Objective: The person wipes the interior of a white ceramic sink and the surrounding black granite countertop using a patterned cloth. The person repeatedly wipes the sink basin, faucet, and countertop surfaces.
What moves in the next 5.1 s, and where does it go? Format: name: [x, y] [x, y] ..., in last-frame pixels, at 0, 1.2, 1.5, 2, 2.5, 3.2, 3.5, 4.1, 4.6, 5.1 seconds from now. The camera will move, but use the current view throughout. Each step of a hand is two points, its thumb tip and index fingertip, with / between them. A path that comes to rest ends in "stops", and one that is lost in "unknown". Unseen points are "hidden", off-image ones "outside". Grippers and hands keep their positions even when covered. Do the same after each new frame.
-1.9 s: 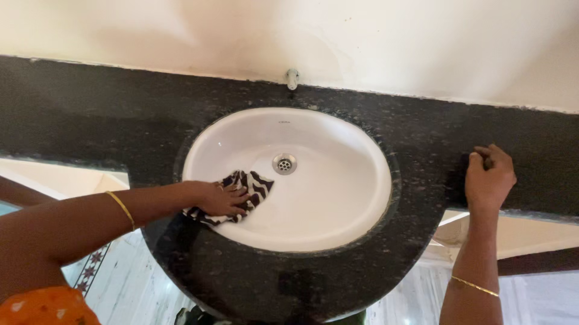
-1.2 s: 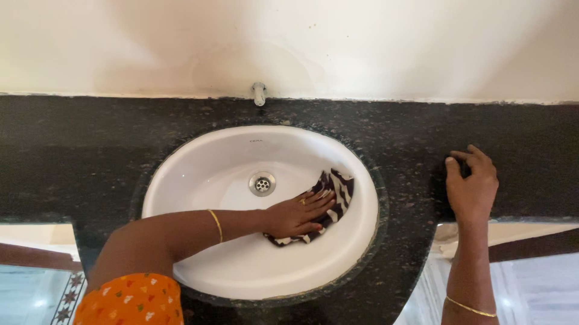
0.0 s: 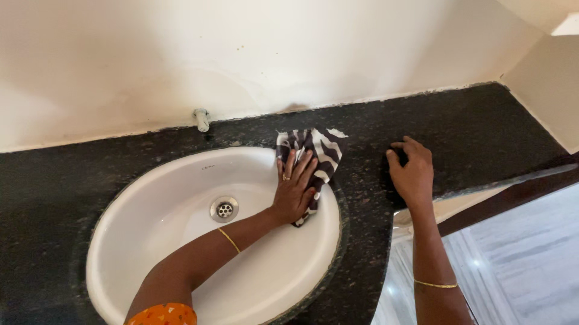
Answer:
black and white patterned cloth: [309, 167] [314, 251] [327, 207] [311, 178] [239, 166] [156, 248] [198, 302] outside outside [345, 211]
left hand: [315, 188]/[314, 161] [316, 273]/[336, 246] [334, 224]/[339, 194] [303, 200]/[320, 178] [232, 186]/[253, 167] [167, 268]/[173, 245] [218, 294]/[225, 272] [104, 272]/[109, 220] [114, 275]/[104, 231] [114, 278]/[105, 233]
right hand: [390, 152]/[395, 145] [392, 152]/[398, 146] [394, 153]/[399, 146] [392, 153]/[399, 145] [394, 153]/[399, 147] [392, 148]/[397, 144] [395, 149]/[399, 140] outside outside [321, 209]/[319, 182]

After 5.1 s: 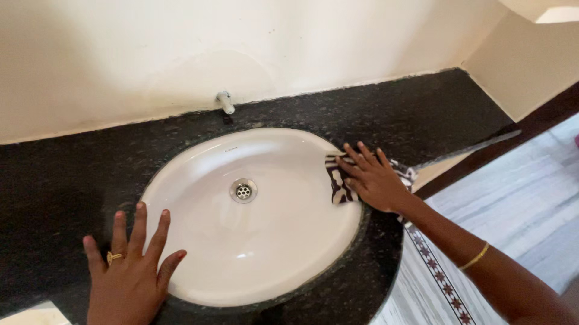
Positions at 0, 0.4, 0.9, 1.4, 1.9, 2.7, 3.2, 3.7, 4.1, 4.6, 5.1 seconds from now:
black and white patterned cloth: [366, 180] [316, 137] [249, 143] [164, 155] [228, 135] [384, 165] [359, 286] outside [147, 281] [127, 176] [209, 145]
left hand: [181, 256]/[166, 214] [189, 254]/[175, 209] [194, 249]/[172, 209] [187, 248]/[169, 211] [183, 247]/[168, 210] [173, 244]/[159, 208] [176, 247]/[153, 210] outside/[262, 312] [191, 267]/[148, 233] [161, 176]/[140, 138] [219, 160]/[235, 135]
right hand: [345, 180]/[338, 158] [286, 149]/[271, 128] [223, 166]/[199, 151] [128, 192]/[106, 172] [192, 150]/[181, 126] [354, 157]/[353, 132] [324, 316]/[320, 250] [309, 191]/[288, 163] [336, 128]/[338, 118] [293, 171]/[294, 162] [298, 175]/[295, 164]

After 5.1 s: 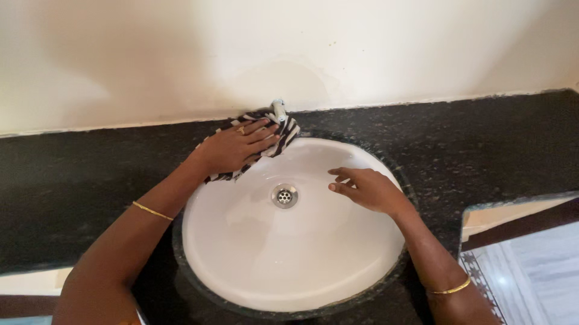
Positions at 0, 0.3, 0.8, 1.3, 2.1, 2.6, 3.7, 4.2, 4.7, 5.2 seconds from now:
black and white patterned cloth: [252, 143] [303, 135] [389, 173] [376, 227] [341, 185] [332, 162] [279, 226] [336, 274] outside outside
left hand: [258, 158]/[276, 137] [299, 155]/[325, 138] [396, 196]/[403, 185] [374, 256]/[394, 233] [337, 204]/[355, 197] [321, 174]/[344, 171] [295, 244]/[296, 221] [365, 276]/[363, 252] outside/[317, 301] [224, 256]/[211, 216]
right hand: [329, 187]/[331, 174] [348, 164]/[348, 154] [389, 138]/[387, 137] [401, 133]/[393, 137] [394, 137]/[385, 138] [389, 137]/[384, 142] [388, 141]/[383, 150] [390, 143]/[386, 148] [393, 138]/[391, 137] outside

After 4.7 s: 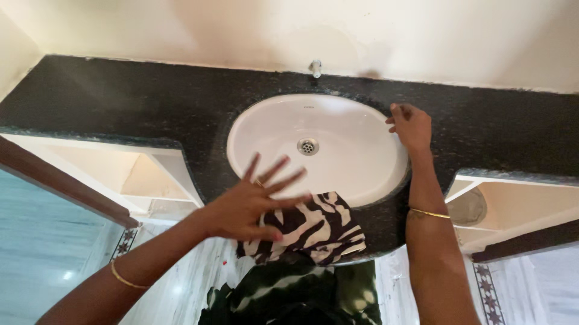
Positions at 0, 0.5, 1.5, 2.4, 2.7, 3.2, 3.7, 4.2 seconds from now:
black and white patterned cloth: [303, 229] [285, 243] [454, 134] [301, 242] [235, 239] [220, 221] [200, 197] [193, 190]
left hand: [280, 240]/[307, 198] [244, 179]/[238, 150] [247, 189]/[245, 160] [242, 200]/[234, 177] [238, 220]/[232, 203] [227, 186]/[222, 163] [250, 189]/[219, 160] [220, 164]/[176, 155]
right hand: [392, 105]/[392, 108] [261, 258]/[247, 236] [448, 123]/[462, 108] [294, 243]/[299, 215] [249, 213]/[260, 180] [344, 185]/[355, 184] [335, 187]/[350, 190] [336, 186]/[350, 193]

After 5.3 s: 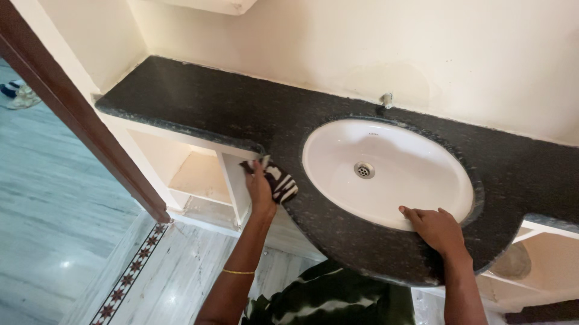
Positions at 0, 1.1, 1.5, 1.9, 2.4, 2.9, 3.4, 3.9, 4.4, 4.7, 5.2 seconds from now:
black and white patterned cloth: [271, 180] [149, 129] [162, 110] [157, 97] [172, 82] [249, 102] [327, 122] [362, 128] [442, 144] [475, 159] [497, 209]
left hand: [258, 159]/[258, 157] [154, 110]/[128, 112] [185, 104]/[179, 89] [182, 92]/[164, 78] [197, 78]/[181, 64] [271, 101]/[260, 83] [342, 126]/[346, 108] [373, 137]/[386, 123] [459, 151]/[467, 139] [493, 169]/[502, 158] [510, 228]/[525, 215]
right hand: [404, 209]/[409, 218] [410, 219]/[413, 205] [439, 236]/[449, 234] [442, 250]/[452, 251] [450, 252]/[460, 257] [457, 255]/[458, 255] [471, 236]/[460, 237] [472, 244]/[459, 242] [471, 244]/[458, 240] [472, 242]/[463, 238] [472, 238]/[469, 232]

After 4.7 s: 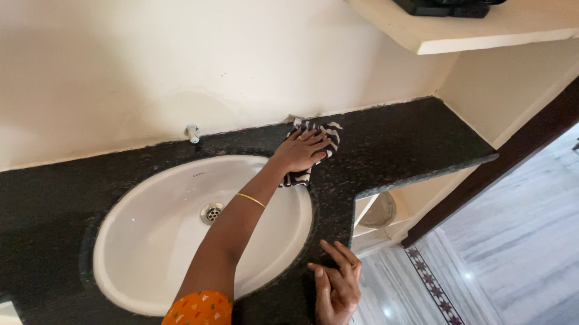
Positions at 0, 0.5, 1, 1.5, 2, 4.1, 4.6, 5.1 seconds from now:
black and white patterned cloth: [308, 151] [341, 196] [320, 231] [299, 320] [321, 270] [425, 116] [415, 122] [351, 148]
left hand: [324, 155]/[329, 140] [357, 210]/[363, 189] [274, 219]/[266, 187] [178, 260]/[165, 236] [181, 280]/[169, 256] unknown
right hand: [319, 266]/[312, 264] [316, 266]/[312, 258] [295, 226]/[310, 201] [294, 321]/[317, 290] [323, 263]/[345, 242] [403, 102]/[413, 94] [393, 111]/[402, 103] [331, 143]/[338, 128]

